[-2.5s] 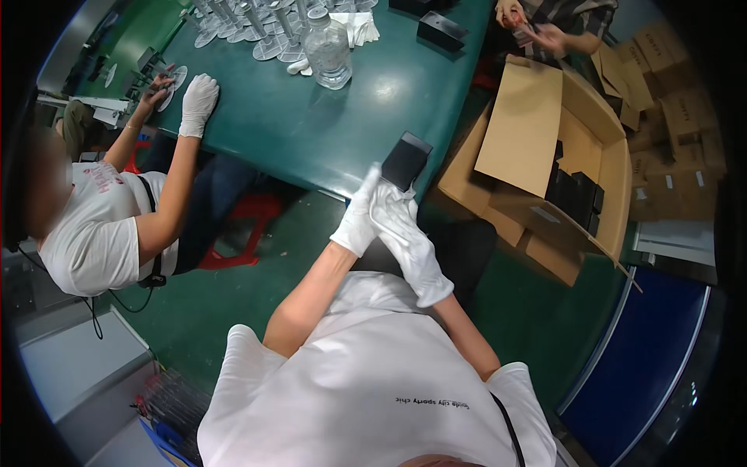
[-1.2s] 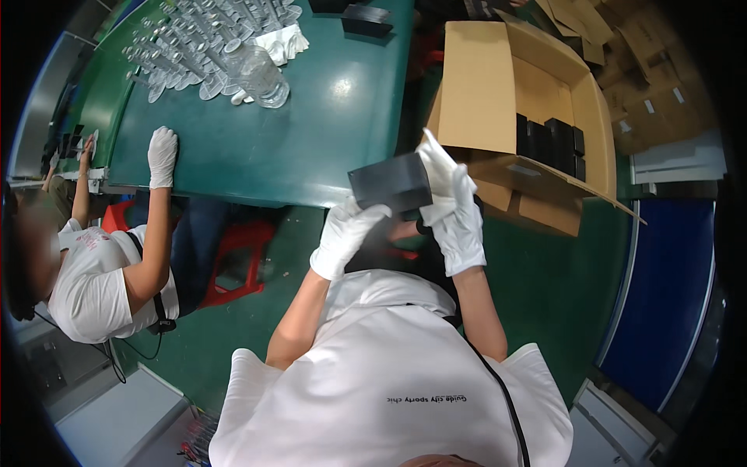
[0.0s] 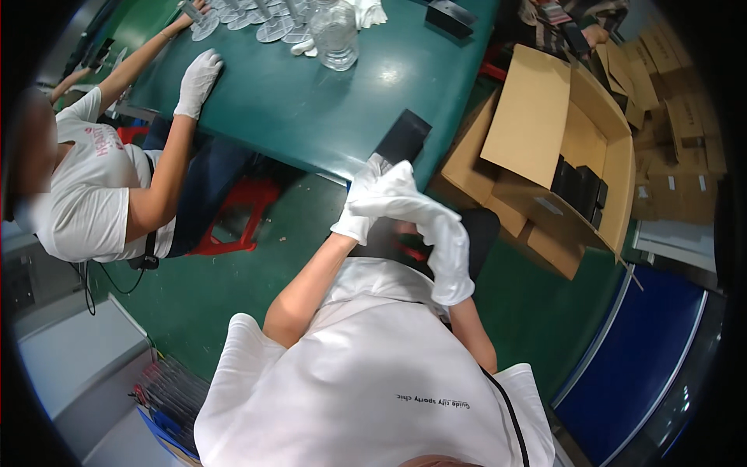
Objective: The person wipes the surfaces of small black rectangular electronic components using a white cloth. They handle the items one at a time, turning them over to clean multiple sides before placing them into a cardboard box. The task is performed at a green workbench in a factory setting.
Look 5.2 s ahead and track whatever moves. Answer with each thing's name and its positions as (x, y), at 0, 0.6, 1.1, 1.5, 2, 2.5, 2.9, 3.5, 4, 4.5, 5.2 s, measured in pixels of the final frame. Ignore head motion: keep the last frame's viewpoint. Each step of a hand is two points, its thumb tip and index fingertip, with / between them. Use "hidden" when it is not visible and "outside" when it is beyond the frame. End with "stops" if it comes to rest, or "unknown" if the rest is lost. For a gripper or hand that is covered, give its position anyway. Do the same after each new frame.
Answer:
white wiping cloth: (391, 193) (388, 140) (388, 237) (401, 216) (416, 222) (446, 218) (433, 216) (444, 118) (377, 169) (466, 115) (463, 199)
black rectangular casing: (402, 140) (380, 133) (364, 129) (305, 82) (303, 83) hidden hidden hidden hidden hidden hidden
black rectangular casing: (449, 19) (449, 19) (449, 19) (449, 19) (449, 19) (450, 5) (408, 59) (385, 142) (389, 141) (412, 152) (425, 165)
left hand: (398, 167)/(397, 160) (337, 155)/(361, 147) (337, 133)/(338, 134) (291, 112)/(293, 106) (458, 78)/(475, 67) (435, 15)/(445, 16) (386, 46)/(382, 46) (383, 174)/(376, 167) (380, 188)/(376, 170) (388, 147)/(400, 143) (405, 174)/(407, 173)
right hand: (421, 227)/(412, 208) (358, 182)/(353, 157) (412, 229)/(396, 218) (448, 194)/(415, 192) (457, 198)/(426, 190) (434, 220)/(430, 202) (417, 214)/(419, 198) (436, 140)/(437, 120) (343, 208)/(332, 189) (440, 156)/(447, 141) (491, 203)/(475, 180)

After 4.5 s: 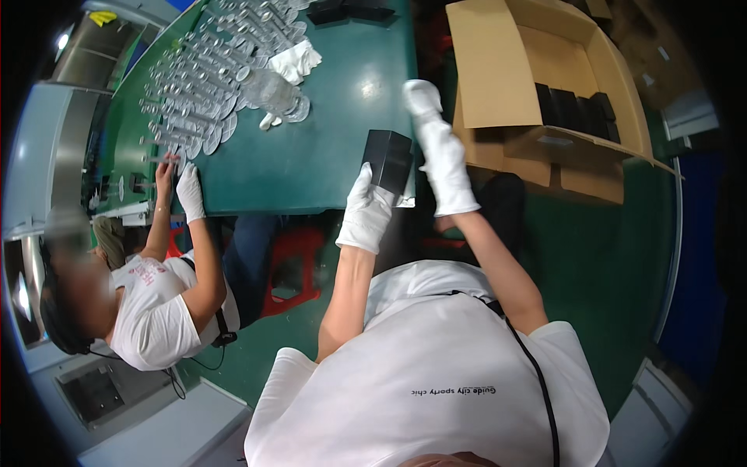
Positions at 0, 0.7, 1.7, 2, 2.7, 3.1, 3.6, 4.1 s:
white wiping cloth: (421, 103) (451, 180) (357, 272) (410, 147) (377, 154) (423, 161) (427, 168) (362, 136)
black rectangular casing: (386, 161) (401, 167) (401, 164) (378, 161) (377, 162) (376, 162) (315, 161) (361, 187)
left hand: (366, 167)/(375, 158) (387, 184)/(393, 181) (399, 198)/(398, 189) (370, 180)/(382, 179) (358, 190)/(377, 181) (371, 187)/(354, 166) (311, 167)/(306, 185) (348, 180)/(339, 191)
right hand: (419, 151)/(419, 134) (475, 172)/(457, 157) (398, 268)/(383, 250) (427, 163)/(411, 140) (389, 191)/(371, 173) (458, 136)/(422, 136) (461, 140)/(426, 143) (391, 163)/(370, 145)

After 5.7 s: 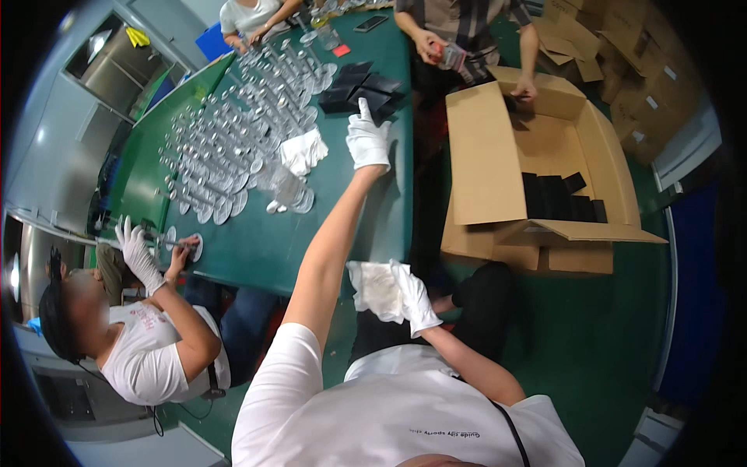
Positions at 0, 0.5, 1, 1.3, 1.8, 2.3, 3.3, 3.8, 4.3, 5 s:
white wiping cloth: (377, 290) (375, 286) (412, 241) (352, 171) (377, 283) (396, 237) (429, 206) (375, 257) (393, 277) (377, 246)
black rectangular casing: (376, 103) (365, 138) (350, 204) (344, 209) (347, 222) (384, 257) (383, 262) (381, 262) (379, 262) (371, 272)
left hand: (388, 123)/(360, 99) (346, 145)/(356, 125) (322, 240)/(335, 231) (347, 233)/(350, 209) (337, 228)/(347, 218) (395, 275)/(395, 267) (356, 260)/(381, 251) (349, 267)/(375, 253) (359, 291)/(350, 281) (368, 255)/(364, 253)
right hand: (394, 284)/(390, 260) (392, 281)/(389, 255) (434, 222)/(413, 216) (335, 192)/(337, 171) (386, 279)/(379, 264) (408, 241)/(395, 221) (421, 247)/(414, 226) (370, 302)/(360, 282) (418, 270)/(399, 268) (388, 267)/(378, 253)

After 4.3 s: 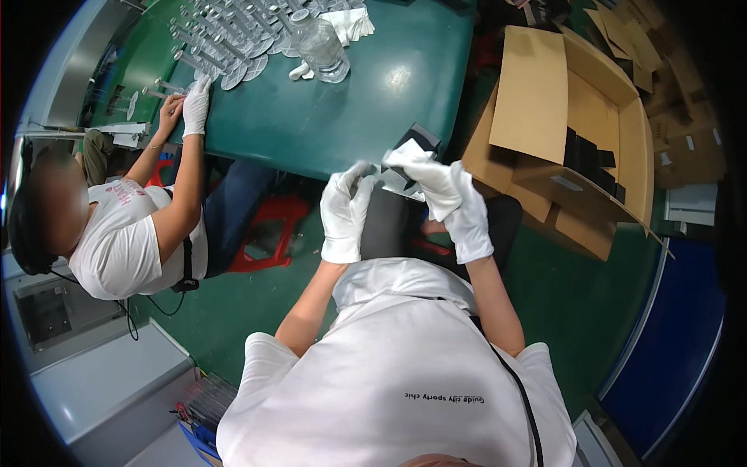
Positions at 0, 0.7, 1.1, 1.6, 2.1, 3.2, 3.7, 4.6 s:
white wiping cloth: (423, 173) (421, 131) (472, 160) (472, 188) (440, 198) (464, 106) (494, 168) (494, 149)
black rectangular casing: (413, 152) (406, 158) (416, 140) (301, 107) (303, 110) hidden hidden hidden
black rectangular casing: hidden hidden (429, 6) (429, 6) (429, 6) (443, 120) (445, 164) (429, 153)
left hand: (379, 180)/(369, 169) (405, 140)/(401, 136) (401, 134)/(395, 134) (289, 135)/(282, 130) (382, 101)/(390, 80) (458, 147)/(439, 114) (429, 156)/(430, 131) (407, 139)/(426, 138)
right hand: (454, 172)/(430, 166) (427, 158)/(421, 138) (511, 144)/(501, 138) (508, 172)/(489, 171) (483, 172)/(436, 168) (464, 136)/(462, 112) (515, 165)/(514, 146) (492, 180)/(489, 161)

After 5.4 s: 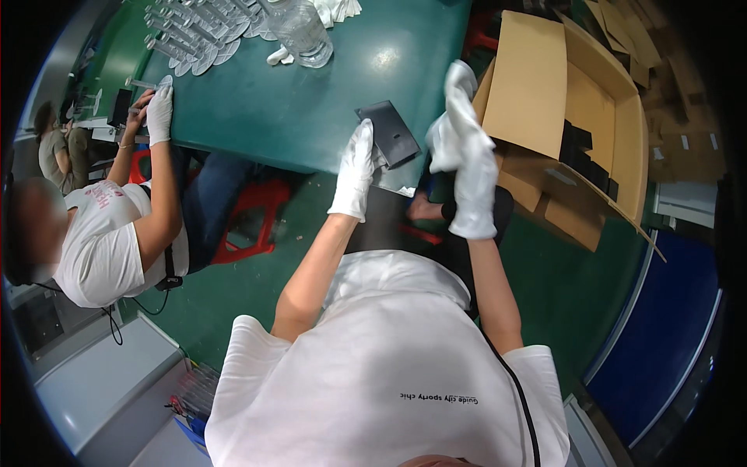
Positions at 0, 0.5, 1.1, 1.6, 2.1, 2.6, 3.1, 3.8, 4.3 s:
white wiping cloth: (453, 117) (383, 126) (428, 164) (399, 187) (392, 177) stops
black rectangular casing: (389, 133) (398, 148) (421, 182) (282, 126) (280, 125) (89, 80) hidden hidden hidden
black rectangular casing: hidden hidden hidden hidden hidden outside outside outside (446, 30)
left hand: (363, 122)/(373, 120) (349, 118)/(384, 116) (429, 197)/(435, 182) (317, 134)/(313, 125) (276, 137)/(267, 133) (325, 122)/(319, 106) outside outside (428, 36)/(444, 9)
right hand: (447, 147)/(451, 127) (386, 183)/(372, 158) (479, 155)/(436, 143) (450, 160)/(400, 153) (432, 147)/(386, 148) (425, 147)/(376, 141) (363, 174)/(353, 155) (358, 181)/(374, 175) (418, 151)/(381, 141)

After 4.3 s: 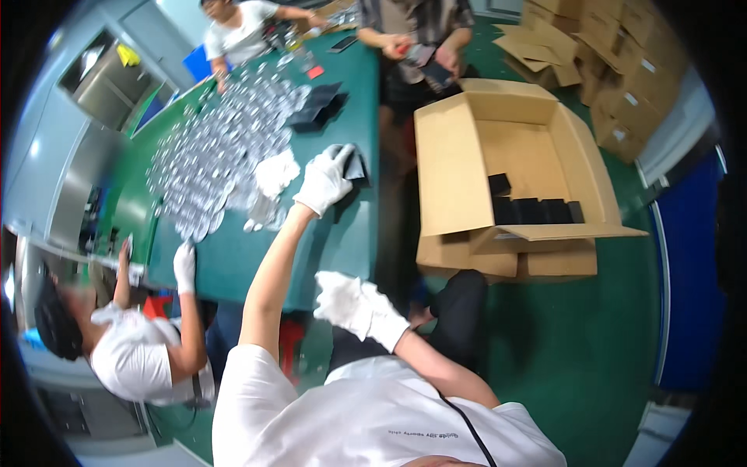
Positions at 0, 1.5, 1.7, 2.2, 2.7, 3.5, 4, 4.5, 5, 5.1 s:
white wiping cloth: (341, 299) (377, 311) (405, 230) (349, 252) (399, 308) (337, 344) (413, 276) (359, 288) (367, 284) (364, 292)
black rectangular casing: (353, 169) (311, 264) (342, 271) (341, 286) (364, 273) (362, 278) (374, 292) (363, 309) (329, 292) (324, 292)
black rectangular casing: (345, 193) (282, 261) stops
left hand: (346, 178)/(350, 149) (310, 270)/(324, 257) (350, 287)/(354, 280) (365, 296)/(365, 287) (371, 305)/(370, 294) (368, 315)/(365, 299) (382, 318)/(375, 303) (369, 318)/(371, 304) (366, 311)/(359, 303) (354, 308)/(347, 301)
right hand: (358, 276)/(329, 277) (391, 283)/(384, 273) (408, 253)/(405, 240) (345, 281)/(337, 259) (411, 287)/(406, 271) (358, 354)/(343, 347) (425, 276)/(416, 265) (379, 287)/(362, 279) (371, 292)/(366, 286) (374, 286)/(369, 287)

